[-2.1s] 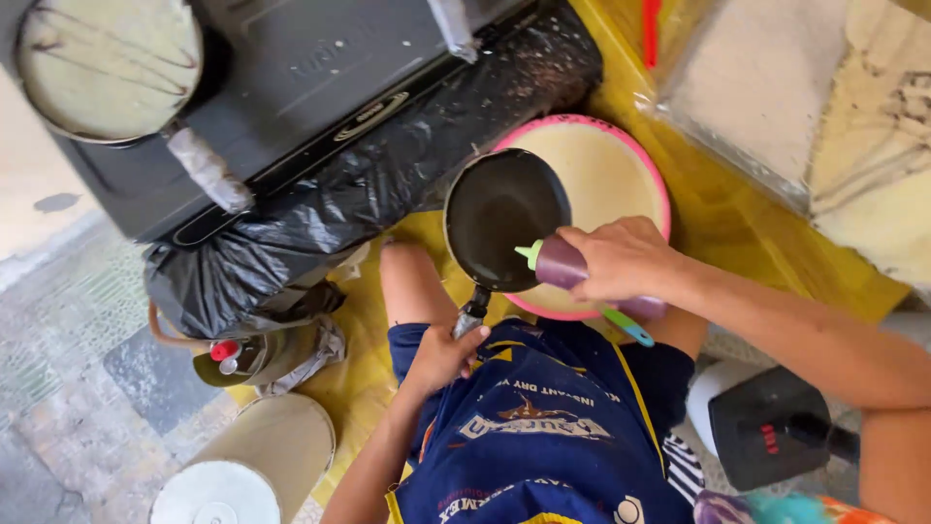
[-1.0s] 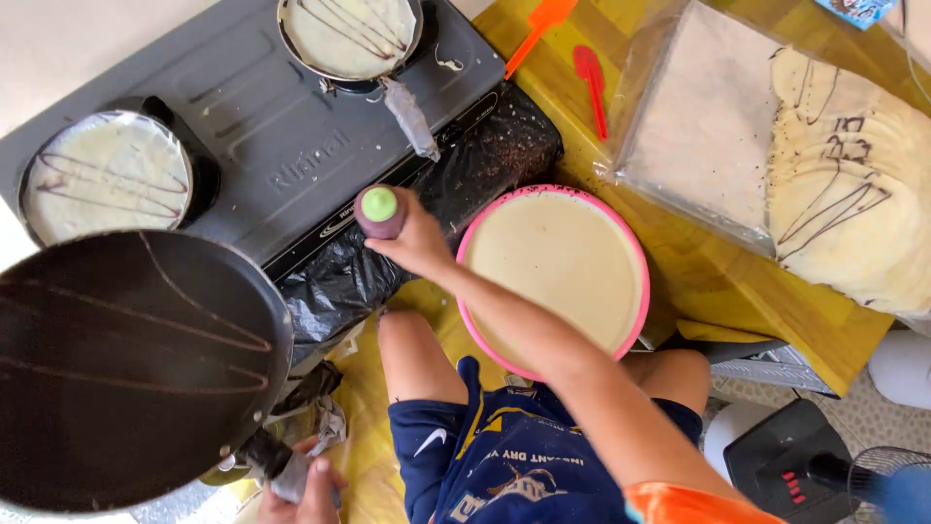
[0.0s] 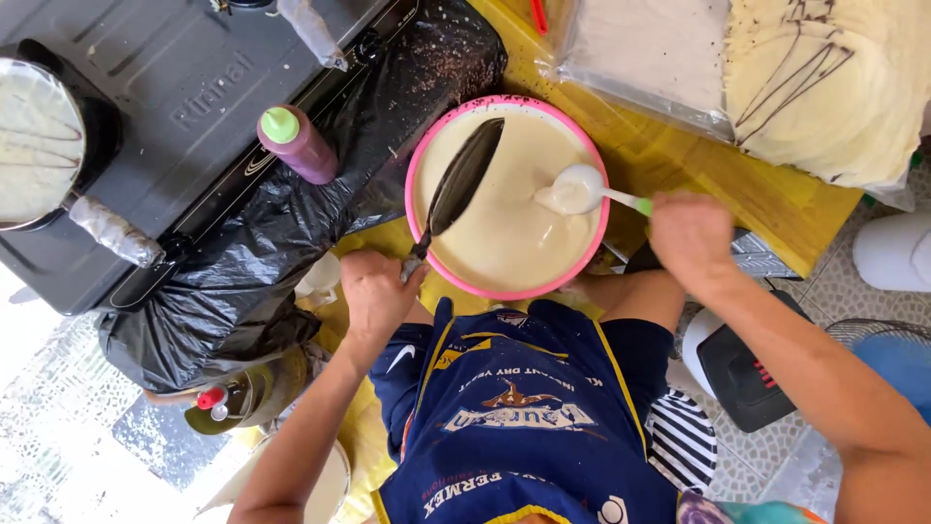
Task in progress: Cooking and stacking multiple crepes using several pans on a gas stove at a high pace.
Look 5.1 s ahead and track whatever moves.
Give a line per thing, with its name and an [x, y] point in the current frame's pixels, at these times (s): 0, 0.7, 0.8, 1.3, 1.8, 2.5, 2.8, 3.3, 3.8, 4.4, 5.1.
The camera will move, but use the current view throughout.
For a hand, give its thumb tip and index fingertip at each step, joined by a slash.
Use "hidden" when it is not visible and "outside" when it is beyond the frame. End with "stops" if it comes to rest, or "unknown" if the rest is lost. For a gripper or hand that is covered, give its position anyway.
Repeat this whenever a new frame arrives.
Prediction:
small black frying pan with wrapped handle: [464, 178] [447, 161] [441, 161] [490, 136] [551, 186] [535, 177] [512, 168] [519, 183] [464, 153] outside outside
small black frying pan with wrapped handle: [308, 29] [308, 29] [308, 29] [308, 29] [308, 29] [308, 29] [308, 29] [308, 29] [308, 29] outside outside
white ladle with green handle: [608, 195] [557, 172] [557, 163] [574, 196] [590, 196] [617, 175] [595, 232] [578, 263] [577, 263] [586, 287] [586, 287]
left hand: [431, 263]/[396, 280] [426, 232]/[421, 261] [419, 234]/[421, 265] [487, 256]/[488, 272] [506, 268]/[493, 287] [479, 277]/[469, 288] [428, 247]/[408, 256] [446, 248]/[418, 255] [442, 265]/[428, 276] [368, 67]/[378, 84] [300, 112]/[377, 159]
right hand: [666, 212]/[666, 210] [633, 228]/[621, 196] [632, 222]/[624, 190] [666, 264]/[649, 232] [642, 258]/[650, 224] [658, 247]/[676, 221] [636, 268]/[636, 246] [600, 286]/[588, 265] [561, 211]/[576, 220] outside [786, 102]/[798, 83]

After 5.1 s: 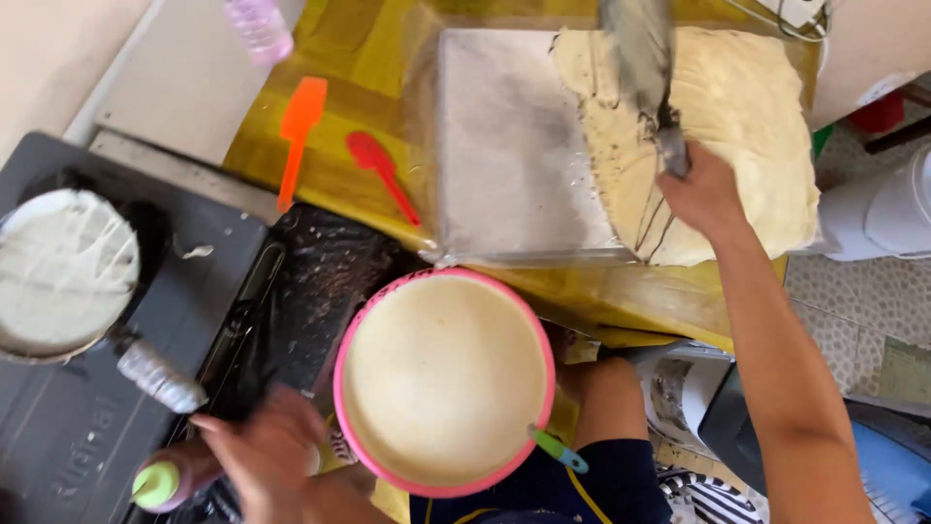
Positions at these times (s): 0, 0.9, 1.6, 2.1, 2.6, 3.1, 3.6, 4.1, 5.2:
small black frying pan with wrapped handle: [637, 51] [596, 54] outside [311, 487] [446, 445] outside [243, 517] [550, 451] [591, 480]
chocolate squeeze bottle with green cap: [182, 475] [182, 475] [182, 475] [434, 487] [550, 421] [326, 361] [226, 406] stops
left hand: [190, 429]/[295, 412] [440, 501]/[434, 514] outside outside outside outside outside outside outside
right hand: [668, 179]/[672, 153] [708, 49]/[703, 2] [260, 438]/[260, 356] [430, 509]/[415, 430] [527, 434]/[525, 362] [314, 398]/[311, 337] [310, 429]/[303, 421] outside [769, 502]/[769, 505]

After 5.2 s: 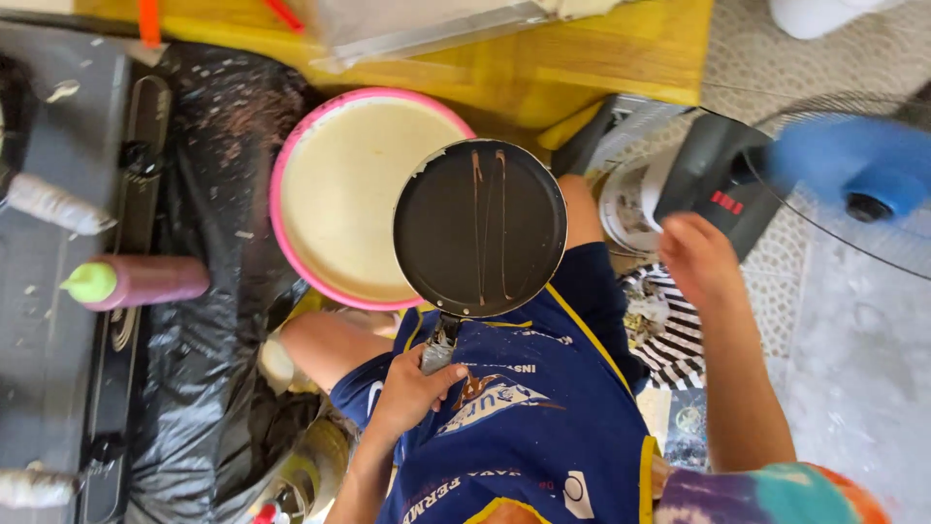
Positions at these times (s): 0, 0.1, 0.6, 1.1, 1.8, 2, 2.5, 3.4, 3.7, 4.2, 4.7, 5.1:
small black frying pan with wrapped handle: [480, 229] [499, 230] [556, 234] [452, 189] [293, 232] [284, 227] [283, 199] [271, 185] [293, 162] [366, 179] [358, 174] [287, 204]
white ladle with green handle: hidden hidden hidden hidden hidden [443, 158] [436, 157] [341, 156] [375, 194] [411, 148] [426, 132] [463, 187]
left hand: [465, 367]/[446, 379] [472, 364]/[453, 375] [497, 359]/[478, 364] [440, 328]/[420, 320] [361, 330]/[352, 363] [352, 325]/[338, 355] [324, 293]/[324, 322] [364, 274]/[377, 287] [366, 251]/[379, 271] [398, 283]/[396, 300] [393, 288]/[393, 302] [273, 321]/[270, 335]
right hand: [667, 224]/[669, 228] [701, 278]/[708, 276] [637, 233]/[637, 232] [679, 286]/[703, 265] [463, 181]/[468, 185] [475, 146]/[476, 149] [518, 149]/[505, 125] [457, 163]/[416, 144] [475, 198]/[442, 179] [492, 182]/[478, 145] [512, 177]/[505, 142] [518, 196]/[509, 177]

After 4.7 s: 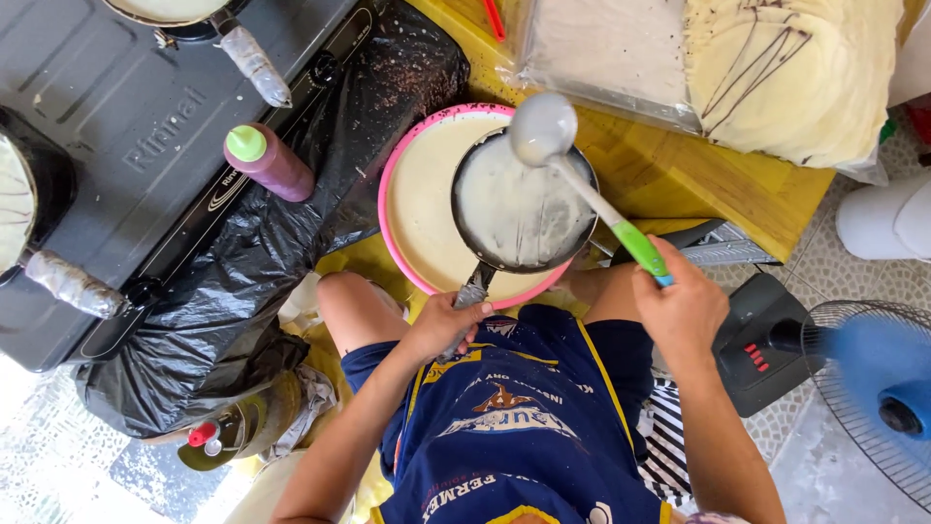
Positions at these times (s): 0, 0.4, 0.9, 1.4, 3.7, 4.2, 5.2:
small black frying pan with wrapped handle: [524, 201] [475, 197] [471, 206] [482, 194] hidden outside outside
small black frying pan with wrapped handle: [15, 204] [15, 204] [15, 204] [15, 204] outside [277, 133] [482, 263]
chocolate squeeze bottle with green cap: [269, 162] [269, 162] [269, 162] [269, 162] [269, 162] [353, 187] [516, 237]
white ladle with green handle: [594, 198] [577, 253] [551, 276] [549, 293] [574, 316] stops
left hand: [487, 306]/[474, 317] [390, 280]/[382, 290] [387, 284]/[392, 296] [407, 284]/[406, 287] [346, 343]/[344, 345] [436, 271]/[423, 255] [485, 379]/[469, 398]
right hand: [643, 272]/[654, 242] [620, 287]/[617, 266] [578, 294]/[569, 273] [534, 311]/[546, 286] [840, 18]/outside [434, 235]/[400, 270] [534, 258]/[523, 202]

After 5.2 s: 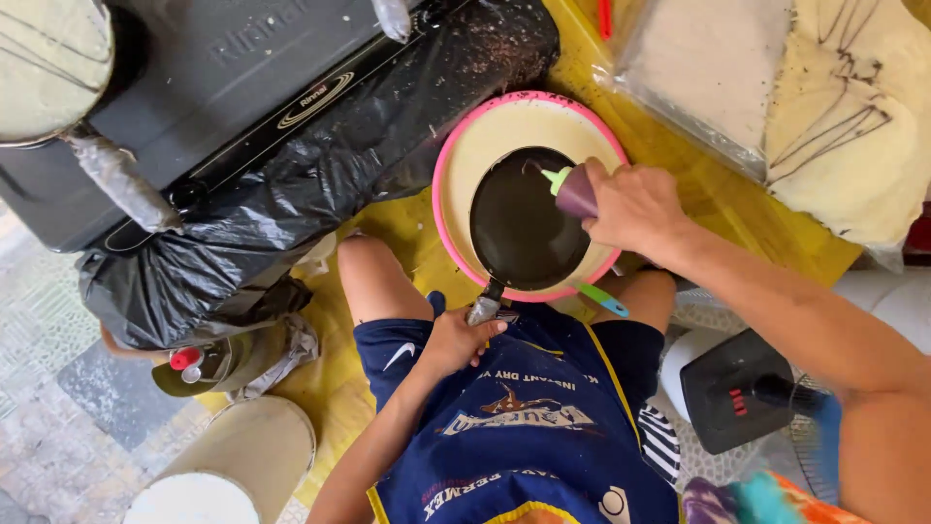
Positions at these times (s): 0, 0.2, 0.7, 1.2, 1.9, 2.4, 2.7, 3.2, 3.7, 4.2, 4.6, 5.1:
small black frying pan with wrapped handle: [531, 218] [550, 216] [397, 147] [310, 180] [508, 167] [528, 150] [521, 132] [524, 134] [600, 182] [607, 185] [561, 151] [600, 147]
chocolate squeeze bottle with green cap: [589, 196] [622, 271] [560, 120] [355, 86] stops
white ladle with green handle: [599, 298] [599, 298] [599, 298] [618, 258] [647, 195] [620, 198] [626, 174] [630, 186] [643, 194] [651, 201] [655, 216] [618, 244]
left hand: [505, 327]/[482, 340] [518, 323]/[498, 332] [417, 301]/[411, 303] [389, 331]/[375, 334] [458, 260]/[426, 273] [480, 220]/[462, 244] [474, 207]/[460, 236] [502, 248]/[497, 263] [531, 246]/[510, 270] [523, 277]/[504, 292] [473, 244]/[437, 250] [445, 214]/[447, 232]
right hand: [590, 225]/[595, 169] [606, 290]/[605, 242] [547, 145]/[570, 78] [424, 166]/[413, 118] [686, 217]/[684, 218] [666, 250]/[670, 218] [675, 237]/[675, 205] [686, 255]/[682, 224] [667, 265]/[682, 236] [665, 272]/[685, 242] [673, 274]/[684, 254] [631, 282]/[627, 261]

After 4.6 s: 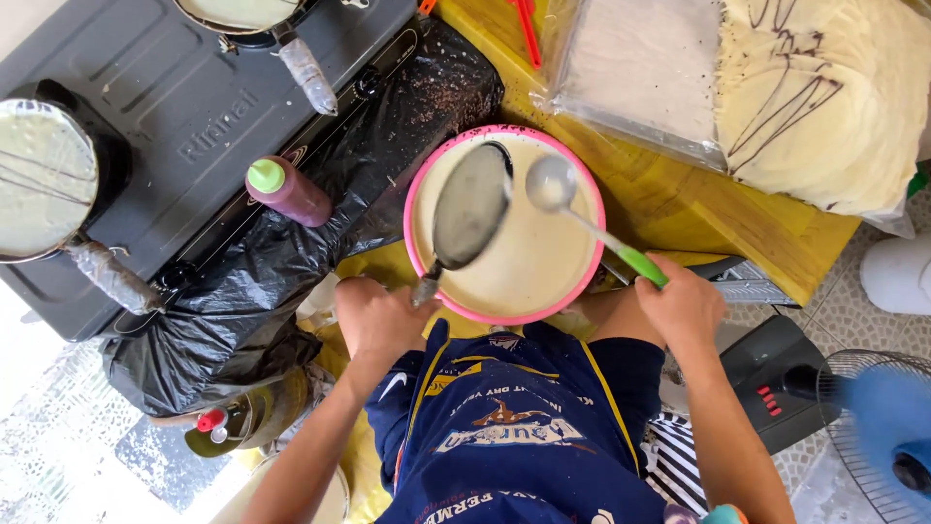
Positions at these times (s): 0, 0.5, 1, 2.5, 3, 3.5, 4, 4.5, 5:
small black frying pan with wrapped handle: [244, 12] [244, 12] [244, 12] outside outside outside outside outside outside
small black frying pan with wrapped handle: [473, 205] [484, 206] [478, 198] outside stops
white ladle with green handle: [599, 234] [577, 269] [583, 301] [578, 315] stops
thin crepe with chocolate lines: [244, 10] [244, 10] [244, 10] outside [766, 35] outside outside [704, 91] [727, 61]
left hand: [436, 301]/[406, 313] [396, 282]/[402, 298] [401, 277]/[399, 284] [249, 136]/[330, 142] [346, 282]/[394, 305] [441, 316]/[437, 344] [644, 118]/[622, 107] [669, 62]/[651, 54] [661, 74]/[668, 56]
right hand: [644, 283]/[651, 260] [610, 298]/[601, 278] [582, 313]/[579, 292] [768, 162]/[767, 154] [807, 131]/[836, 86] [830, 60]/outside [662, 67]/[606, 100] [743, 75]/[754, 63] [700, 83]/[697, 81]

